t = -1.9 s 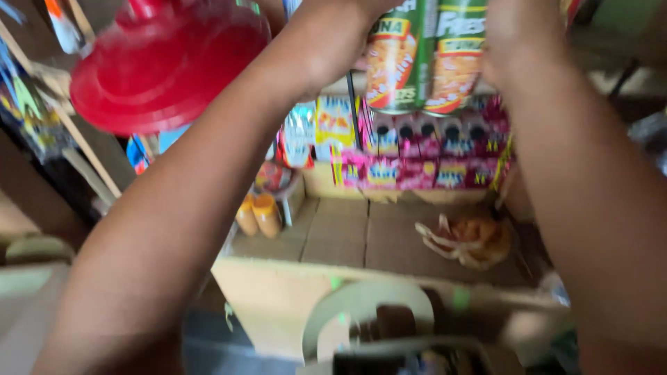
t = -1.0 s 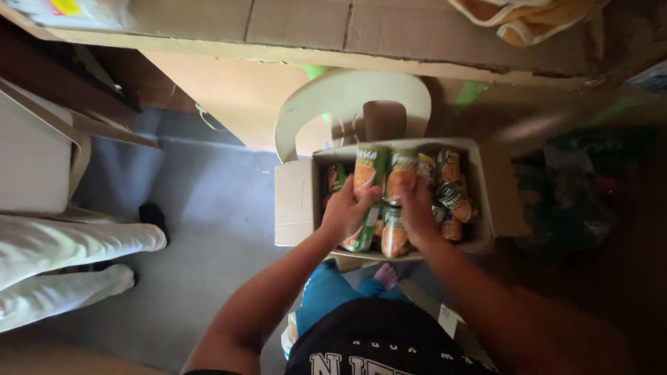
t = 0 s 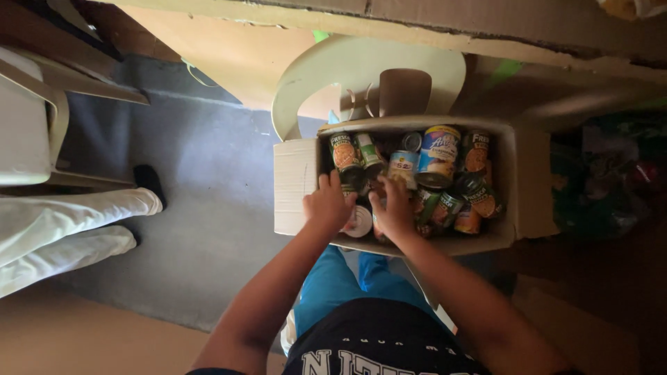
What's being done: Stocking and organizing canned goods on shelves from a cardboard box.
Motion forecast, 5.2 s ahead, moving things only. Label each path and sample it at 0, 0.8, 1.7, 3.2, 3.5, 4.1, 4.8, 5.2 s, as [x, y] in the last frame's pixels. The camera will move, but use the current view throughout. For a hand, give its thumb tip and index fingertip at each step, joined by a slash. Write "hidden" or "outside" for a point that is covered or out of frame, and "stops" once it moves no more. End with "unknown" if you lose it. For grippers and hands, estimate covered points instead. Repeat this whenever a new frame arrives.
left hand: [356, 198]/[333, 169] [381, 140]/[371, 124] unknown
right hand: [371, 194]/[380, 177] [381, 132]/[376, 123] unknown

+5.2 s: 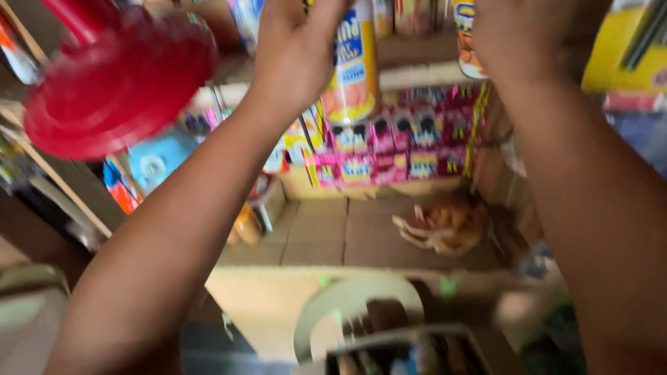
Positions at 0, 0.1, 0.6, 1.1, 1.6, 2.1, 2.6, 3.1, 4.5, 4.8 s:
pair of Argentina cans, yellow and white-orange: [464, 45] [472, 64] [433, 289] outside outside outside outside stops
pair of yellow Argentina meat loaf cans: [349, 57] [363, 92] [395, 290] outside outside outside outside stops
blue Angel milk can: [248, 23] [248, 23] [248, 23] [248, 23] [248, 23] [248, 23] [248, 23] [248, 23] [257, 44] [273, 19]
left hand: outside/[339, 15] [353, 29]/[353, 40] [403, 297]/[386, 271] outside outside outside [408, 321]/[406, 293] [378, 173]/[390, 129] outside outside

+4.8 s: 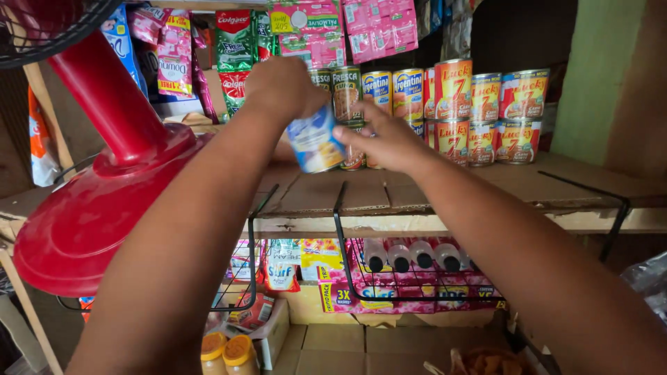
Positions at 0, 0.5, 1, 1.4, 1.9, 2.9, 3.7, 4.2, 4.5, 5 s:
blue Angel milk can: [315, 139] [378, 146] [377, 148] [376, 147] [386, 134] outside outside outside outside outside
pair of green Fresca tuna cans: [321, 83] [317, 124] [317, 121] [317, 119] [323, 103] [438, 359] outside outside outside outside
left hand: [317, 99]/[298, 86] [321, 84]/[299, 81] [329, 123]/[285, 91] [330, 117]/[298, 106] [338, 106]/[301, 94] outside/[409, 337] outside outside outside outside
right hand: [338, 138]/[354, 110] [354, 141]/[388, 86] [350, 145]/[385, 103] [351, 144]/[386, 100] [364, 133]/[393, 92] outside/[493, 314] outside outside outside outside

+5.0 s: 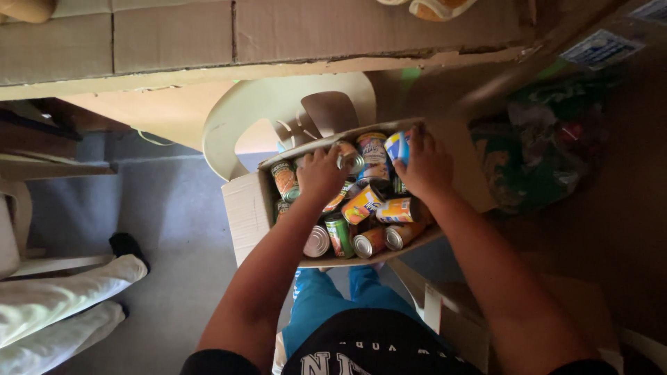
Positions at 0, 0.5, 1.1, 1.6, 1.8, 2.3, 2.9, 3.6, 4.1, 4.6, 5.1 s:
pair of green Fresca tuna cans: [344, 170] [330, 163] stops
left hand: [351, 167]/[336, 146] [350, 165]/[346, 140] [150, 25]/outside unknown
right hand: [396, 162]/[418, 122] [352, 169]/[351, 155] [184, 21]/outside unknown

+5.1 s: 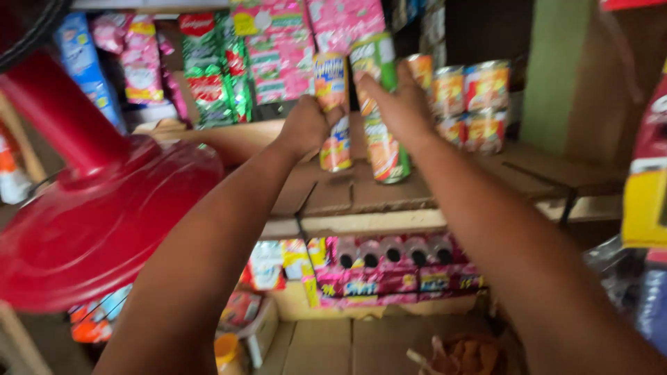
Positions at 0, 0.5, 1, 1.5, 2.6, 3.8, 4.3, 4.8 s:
pair of green Fresca tuna cans: [380, 108] [427, 125] outside outside outside stops
pair of yellow Argentina meat loaf cans: [333, 112] [347, 142] outside outside outside stops
pair of yellow Argentina meat loaf cans: [357, 117] [357, 117] [357, 117] [357, 117] [357, 117] [357, 117] [357, 117] [383, 87]
left hand: [343, 109]/[315, 109] [366, 118]/[347, 94] outside outside outside outside/[437, 357] [466, 124]/[432, 68] [399, 67]/[357, 60]
right hand: [360, 77]/[378, 73] [446, 45]/[424, 54] outside/[483, 327] outside outside [447, 370]/[442, 347] [510, 66]/[521, 23] [422, 78]/[448, 41]

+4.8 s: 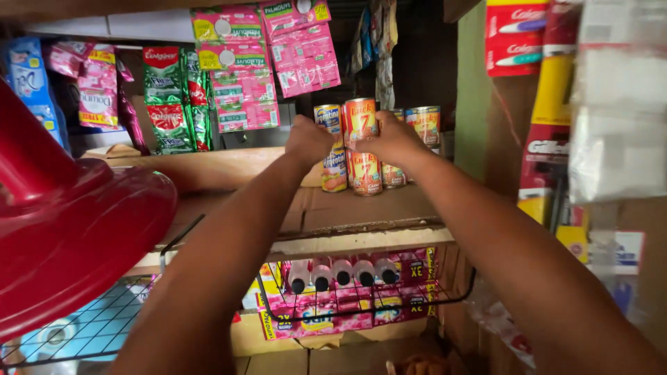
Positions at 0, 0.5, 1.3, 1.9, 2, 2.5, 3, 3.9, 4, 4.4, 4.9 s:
pair of yellow Argentina meat loaf cans: [330, 148] [328, 149] [338, 146] [336, 148] [338, 140] [365, 238] outside outside outside outside outside
pair of red Lucky 7 cans: [363, 147] [361, 146] [366, 144] [370, 143] [373, 136] [412, 215] outside outside outside outside outside
left hand: [341, 135]/[310, 127] [344, 152]/[317, 143] [355, 147]/[348, 148] [353, 145]/[348, 146] [355, 143]/[351, 140] [382, 224]/[383, 208] outside outside outside outside outside
right hand: [353, 146]/[374, 120] [350, 145]/[373, 130] [354, 151]/[366, 139] [362, 148]/[368, 135] [369, 146]/[374, 130] [417, 198]/[421, 186] outside outside outside outside outside

